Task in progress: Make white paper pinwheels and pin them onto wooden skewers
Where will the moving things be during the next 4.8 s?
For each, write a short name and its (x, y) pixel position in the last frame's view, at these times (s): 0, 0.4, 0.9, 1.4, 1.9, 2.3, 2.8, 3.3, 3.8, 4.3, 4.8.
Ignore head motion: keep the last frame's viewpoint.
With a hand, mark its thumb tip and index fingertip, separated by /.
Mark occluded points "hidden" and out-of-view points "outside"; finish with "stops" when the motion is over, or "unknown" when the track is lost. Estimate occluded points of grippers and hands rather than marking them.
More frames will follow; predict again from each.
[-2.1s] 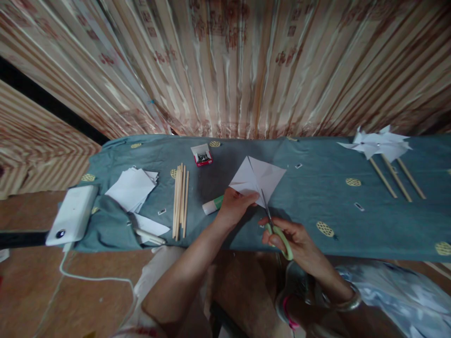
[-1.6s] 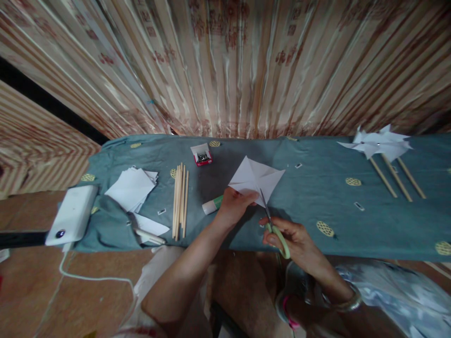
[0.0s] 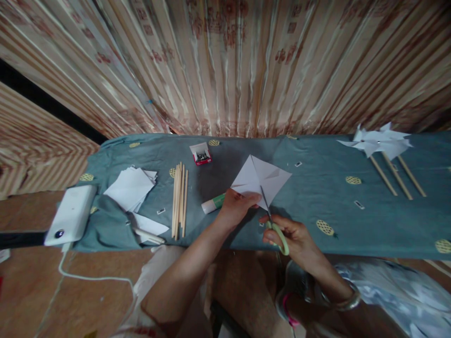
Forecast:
white paper square with diagonal slits: (261, 180) (260, 181) (261, 181) (260, 180) (260, 181) (257, 181) (273, 196) (272, 209) stops
green-handled scissors: (271, 221) (271, 220) (271, 220) (271, 220) (271, 220) (277, 226) (313, 212) (306, 205) stops
green and white glue stick: (218, 201) (218, 201) (218, 201) (218, 201) (218, 201) (218, 201) (218, 201) (218, 201) (224, 199) (223, 200) (245, 201)
white glue stick cap: (207, 207) (207, 207) (207, 207) (207, 207) (207, 207) (207, 207) (207, 207) (207, 207) (211, 209) (217, 211) (223, 214)
left hand: (263, 196)/(258, 203) (264, 196)/(259, 203) (264, 196)/(258, 202) (263, 197)/(257, 203) (264, 196)/(257, 203) (263, 195)/(257, 196) (273, 210)/(269, 209) (265, 212)/(264, 193) (232, 199)/(236, 191) (216, 208)/(218, 199) (239, 210)/(240, 213)
right hand: (263, 233)/(260, 225) (263, 232)/(259, 225) (262, 233)/(260, 225) (261, 234)/(261, 226) (263, 232)/(260, 226) (270, 240)/(265, 235) (307, 221)/(315, 207) (309, 211)/(313, 202) (304, 205)/(302, 194) (281, 208)/(277, 199) (243, 218)/(242, 212)

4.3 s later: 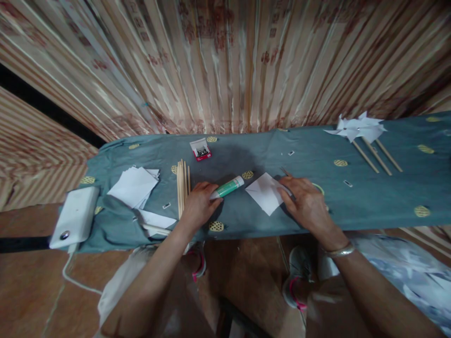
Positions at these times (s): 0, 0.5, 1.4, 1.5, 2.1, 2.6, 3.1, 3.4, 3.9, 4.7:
green and white glue stick: (225, 190) (247, 183) (283, 180) (286, 179) (308, 172) (304, 173) (292, 177) (288, 181) (282, 182) (283, 181)
white glue stick cap: (222, 196) (229, 196) (230, 190) (233, 187) (237, 183) stops
left hand: (219, 198)/(220, 190) (242, 191)/(243, 197) (234, 195)/(234, 187) (233, 194)/(236, 185) (261, 199)/(263, 187) (279, 226)/(276, 200) stops
right hand: (280, 190)/(276, 184) (247, 200)/(245, 196) (281, 176)/(280, 185) (283, 177)/(283, 184) (298, 175)/(296, 180) (288, 179)/(291, 178) (274, 188)/(279, 189) (273, 192)/(277, 195) stops

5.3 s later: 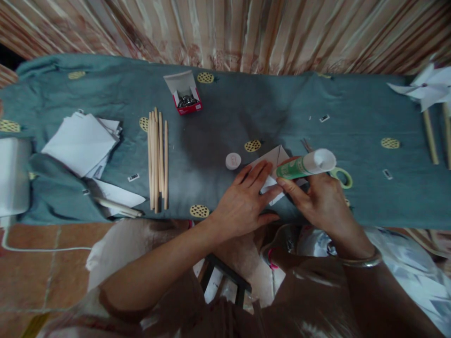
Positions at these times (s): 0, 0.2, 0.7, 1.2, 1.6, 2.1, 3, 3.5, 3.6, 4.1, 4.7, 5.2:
green and white glue stick: (303, 165) (304, 163) (306, 166) (302, 166) (300, 163) (304, 161) (303, 167) (300, 164) (301, 163) (305, 163) (300, 166) (346, 153)
right hand: (280, 179)/(285, 179) (281, 176)/(286, 178) (284, 180)/(291, 182) (281, 182)/(287, 180) (279, 178)/(284, 176) (282, 176)/(288, 174) (282, 182)/(287, 179) (279, 179)/(285, 178) (278, 178)/(285, 177) (283, 179)/(289, 177) (279, 183)/(286, 183) (325, 157)/(317, 162)

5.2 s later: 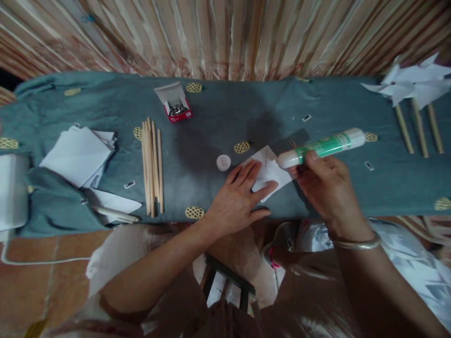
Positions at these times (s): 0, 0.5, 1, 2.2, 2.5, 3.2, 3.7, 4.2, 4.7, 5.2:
green and white glue stick: (322, 148) (320, 150) (317, 151) (288, 161) (281, 163) (207, 151) stops
white glue stick cap: (223, 162) (224, 162) (238, 160) (256, 166) (251, 170) (189, 158) stops
left hand: (271, 214)/(275, 185) (226, 168)/(230, 150) (243, 171)/(239, 155) (263, 180)/(256, 160) (259, 181)/(252, 164) (200, 161)/(195, 150) (256, 194)/(260, 188) (254, 193)/(259, 186) (252, 192)/(257, 186) (259, 202)/(263, 199)
right hand: (304, 153)/(299, 159) (320, 144)/(306, 154) (319, 148)/(313, 152) (291, 163)/(285, 162) (280, 164)/(277, 165) (285, 183)/(277, 175) (284, 196)/(274, 185) (286, 196)/(274, 184) (286, 195)/(274, 184) (273, 201)/(268, 200)

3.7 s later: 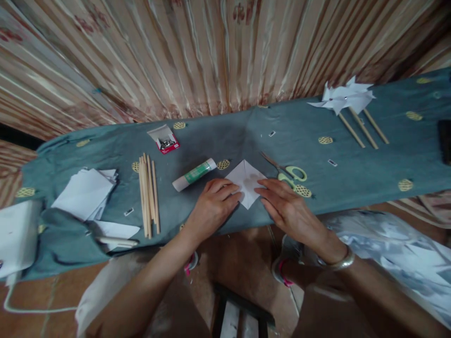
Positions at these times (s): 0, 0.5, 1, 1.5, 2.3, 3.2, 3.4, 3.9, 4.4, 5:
left hand: (240, 203)/(243, 197) (239, 202)/(243, 195) (237, 201)/(241, 196) (243, 209)/(247, 206) (243, 208)/(251, 205) (243, 207)/(251, 204) stops
right hand: (265, 201)/(254, 192) (265, 200)/(254, 192) (265, 199)/(255, 192) (255, 207)/(251, 206) (253, 201)/(252, 202) (254, 201)/(252, 201) (254, 201)/(252, 200) (254, 201)/(252, 200) (257, 201)/(246, 194) (257, 204)/(244, 197)

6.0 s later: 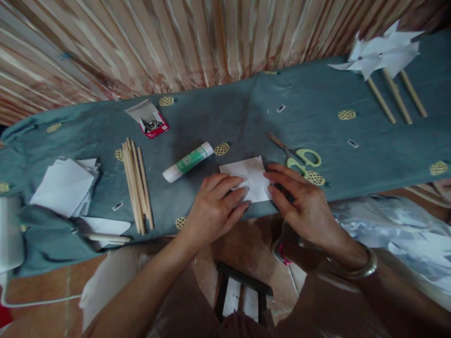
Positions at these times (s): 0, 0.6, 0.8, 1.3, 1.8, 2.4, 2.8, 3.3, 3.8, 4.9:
left hand: (245, 202)/(248, 194) (248, 205)/(247, 204) (247, 208)/(246, 208) (246, 208)/(246, 208) (250, 213)/(259, 203) (249, 213)/(254, 207) (250, 212)/(255, 208) (252, 214)/(258, 213) (252, 214)/(258, 211) (251, 211)/(256, 206)
right hand: (272, 188)/(261, 177) (270, 204)/(260, 185) (274, 202)/(264, 195) (269, 202)/(260, 201) (259, 195)/(256, 198) (256, 194)/(255, 195) (257, 195)/(254, 195) (259, 197)/(255, 197) (258, 193)/(255, 198) (257, 191)/(254, 193)

